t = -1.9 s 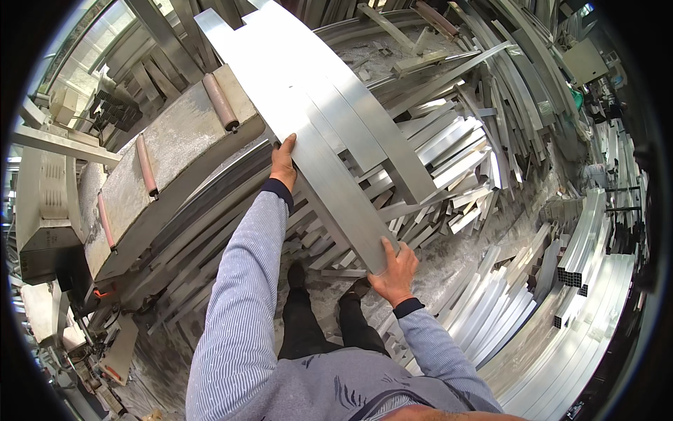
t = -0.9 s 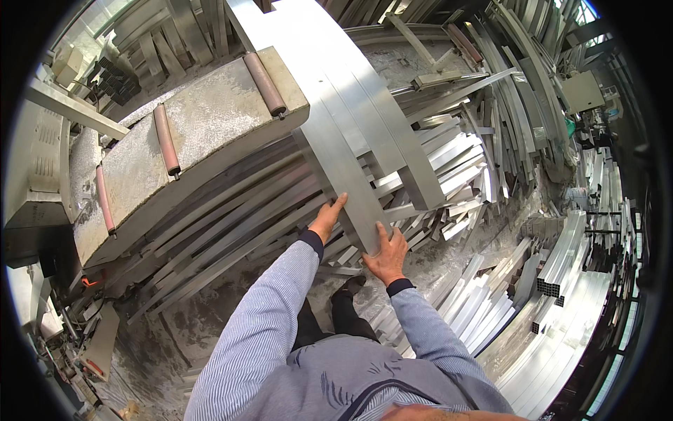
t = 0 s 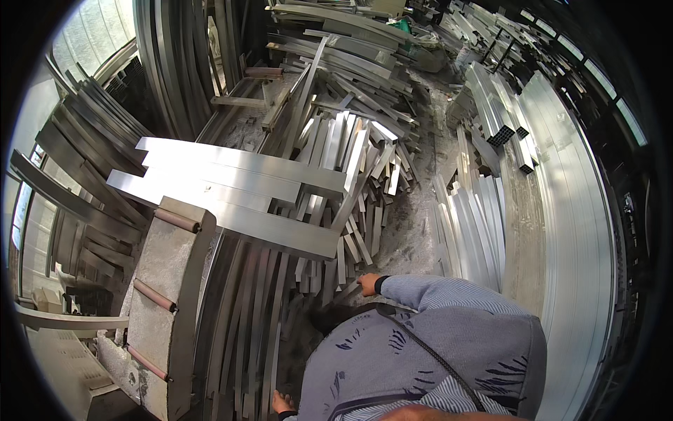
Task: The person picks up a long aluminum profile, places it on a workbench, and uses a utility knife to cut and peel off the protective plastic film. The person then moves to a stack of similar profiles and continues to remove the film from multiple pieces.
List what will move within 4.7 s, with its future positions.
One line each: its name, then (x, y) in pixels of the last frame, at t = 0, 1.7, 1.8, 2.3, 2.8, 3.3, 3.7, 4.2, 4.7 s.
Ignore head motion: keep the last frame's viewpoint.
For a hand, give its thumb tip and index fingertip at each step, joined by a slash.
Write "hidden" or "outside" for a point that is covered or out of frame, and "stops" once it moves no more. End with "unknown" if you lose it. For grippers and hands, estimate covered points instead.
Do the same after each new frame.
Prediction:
left hand: (271, 389)/(277, 389) outside outside outside outside outside outside outside outside
right hand: (365, 293)/(360, 283) outside outside unknown

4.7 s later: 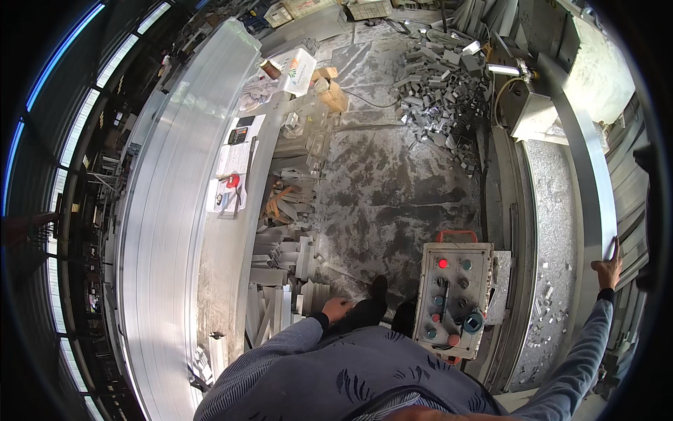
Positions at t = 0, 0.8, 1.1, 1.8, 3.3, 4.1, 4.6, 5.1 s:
long aluminum profile: (593, 174) outside outside outside outside outside outside outside
left hand: (352, 304)/(347, 308) (345, 256)/(342, 261) (315, 237)/(315, 242) (314, 225)/(315, 230) (325, 4)/(327, 3) outside/(300, 1) outside outside

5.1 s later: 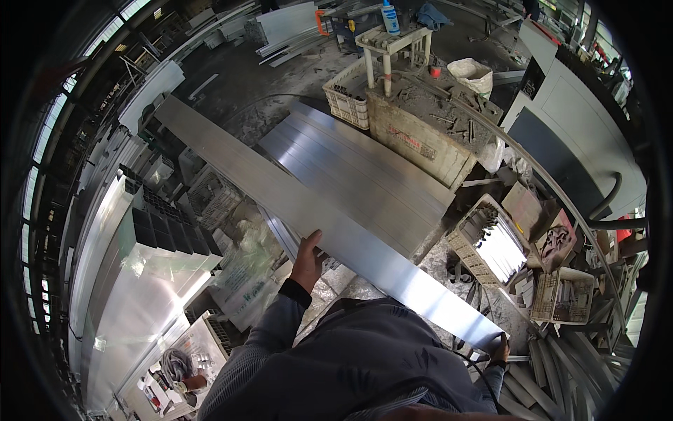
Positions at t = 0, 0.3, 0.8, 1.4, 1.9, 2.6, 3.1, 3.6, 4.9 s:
long aluminum profile: (310, 216) (332, 206) (349, 191) (350, 155) (351, 144) (355, 147) (371, 173) (374, 172) (356, 147)
left hand: (317, 234)/(321, 226) (341, 213)/(345, 212) (355, 191)/(361, 196) (337, 151)/(341, 156) (333, 135)/(338, 139) (342, 140)/(347, 148) (348, 196)/(345, 205) (332, 279)/(332, 284) (312, 273)/(314, 283)
right hand: (505, 334)/(501, 334) (527, 305)/(525, 308) (538, 322)/(541, 307) (480, 255)/(487, 246) (444, 211)/(449, 203) (448, 208)/(452, 203) (443, 218)/(448, 219) (436, 223)/(441, 221) (443, 239)/(443, 239)

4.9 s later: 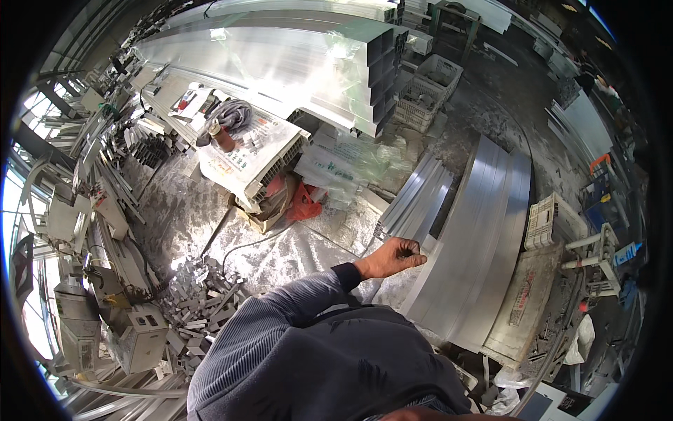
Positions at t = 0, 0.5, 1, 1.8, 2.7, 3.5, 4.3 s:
greenish plastic film strip: (370, 37) (370, 37) (370, 37) (418, 108) (359, 148) hidden hidden
left hand: (422, 262)/(411, 265) (93, 298)/(115, 276) (219, 137)/(219, 157) (290, 109)/(289, 119) (282, 111)/(282, 119) (265, 87)/(265, 92) (218, 32)/(221, 42)
right hand: (441, 355)/(439, 354) (416, 225)/(418, 213) (362, 62)/(343, 34) (412, 123)/(417, 127) (355, 155)/(361, 159) (315, 50)/(308, 34) (318, 43)/(310, 24)

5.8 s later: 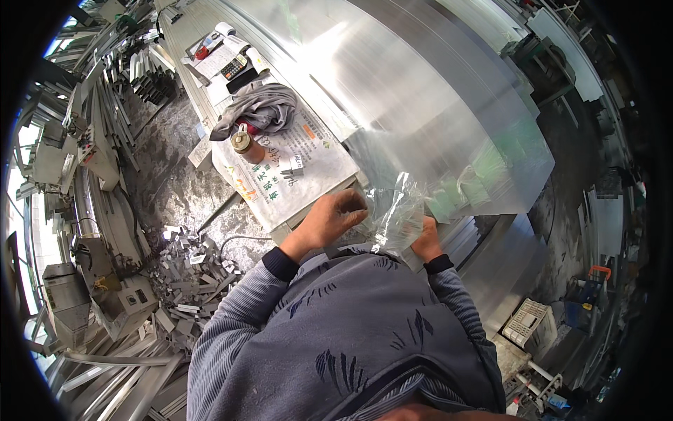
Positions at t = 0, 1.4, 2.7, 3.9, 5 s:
long-bladed knife: hidden hidden hidden (195, 72) (177, 145)
left hand: (362, 216)/(361, 212) (343, 281)/(341, 275) (221, 260)/(220, 257) (211, 81)/(203, 88) (183, 158)/(185, 161)
right hand: (402, 228)/(403, 218) (416, 288)/(418, 283) (390, 72)/(381, 51) (447, 65)/(457, 32) (420, 64)/(431, 24)

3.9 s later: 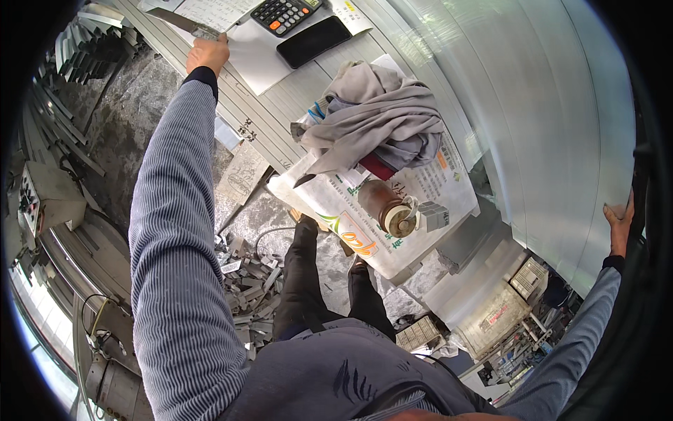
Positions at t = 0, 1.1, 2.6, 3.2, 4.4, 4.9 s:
long-bladed knife: (181, 23) (194, 183) (489, 299) (480, 289) (539, 344) (561, 328)
left hand: (224, 36)/(203, 48) (222, 208)/(218, 200) outside outside outside/(482, 414) (523, 356)/(524, 353)
right hand: (610, 206)/(629, 188) (602, 199)/(628, 180) (467, 316)/(468, 313) (463, 312)/(465, 308) (514, 357)/(515, 353) (546, 344)/(551, 333)

